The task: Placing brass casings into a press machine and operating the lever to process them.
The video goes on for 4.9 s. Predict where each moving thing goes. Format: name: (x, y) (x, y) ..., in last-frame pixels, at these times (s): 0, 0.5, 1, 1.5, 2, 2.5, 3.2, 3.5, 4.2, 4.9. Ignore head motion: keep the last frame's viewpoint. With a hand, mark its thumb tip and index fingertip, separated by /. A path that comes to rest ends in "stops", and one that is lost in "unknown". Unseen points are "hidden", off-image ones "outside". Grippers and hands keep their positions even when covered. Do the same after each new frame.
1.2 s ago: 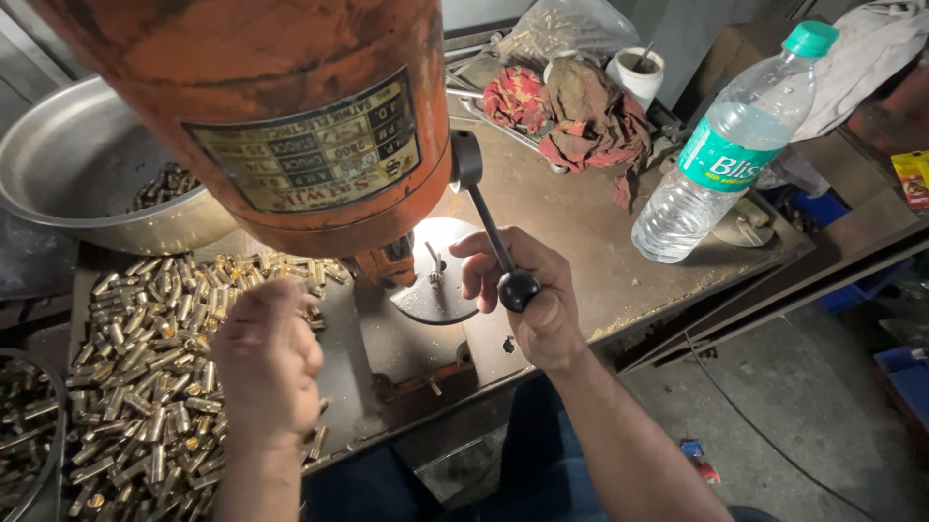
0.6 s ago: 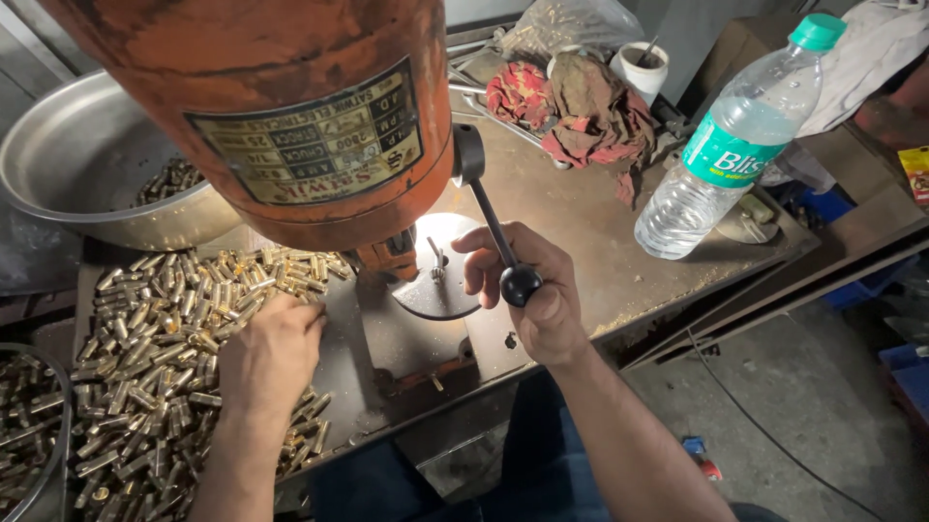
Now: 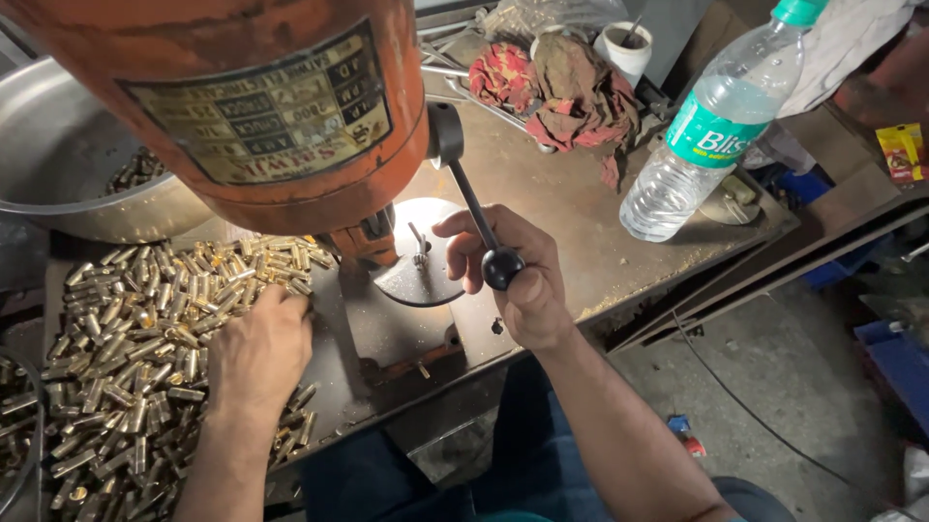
small brass casing: hidden (328, 302) (369, 278) (379, 279) (377, 281) (377, 277) hidden hidden hidden hidden
small brass casing: hidden hidden hidden hidden hidden hidden hidden hidden (331, 315) (365, 279)
left hand: (305, 317)/(302, 311) (318, 298)/(317, 290) (368, 292)/(359, 273) (372, 288)/(361, 274) (372, 291)/(362, 276) (371, 293)/(362, 277) (302, 284)/(300, 266) (292, 308)/(306, 297) (308, 323)/(316, 309) (344, 288)/(353, 273)
right hand: (542, 290)/(448, 228) (541, 289)/(449, 227) (548, 293)/(450, 229) (494, 274)/(450, 232) (481, 269)/(445, 230) (540, 289)/(448, 230) (540, 289)/(448, 231) (542, 293)/(449, 230) (543, 285)/(451, 228) (549, 290)/(450, 231)

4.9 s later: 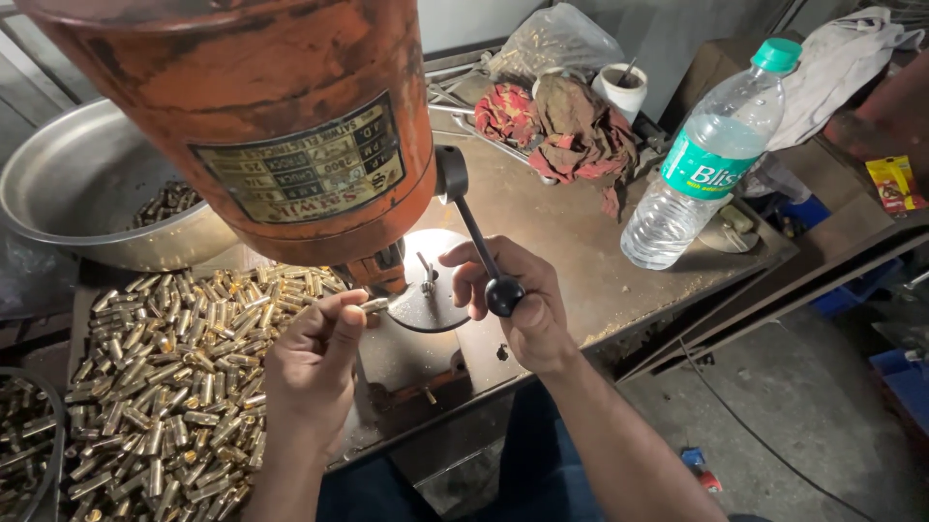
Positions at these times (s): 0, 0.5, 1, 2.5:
left hand: (353, 313)/(361, 299) (377, 312)/(366, 298) (379, 313)/(368, 300) (327, 334)/(313, 312)
right hand: (544, 314)/(454, 259) (512, 304)/(453, 260) (485, 293)/(453, 259) (539, 313)/(455, 263)

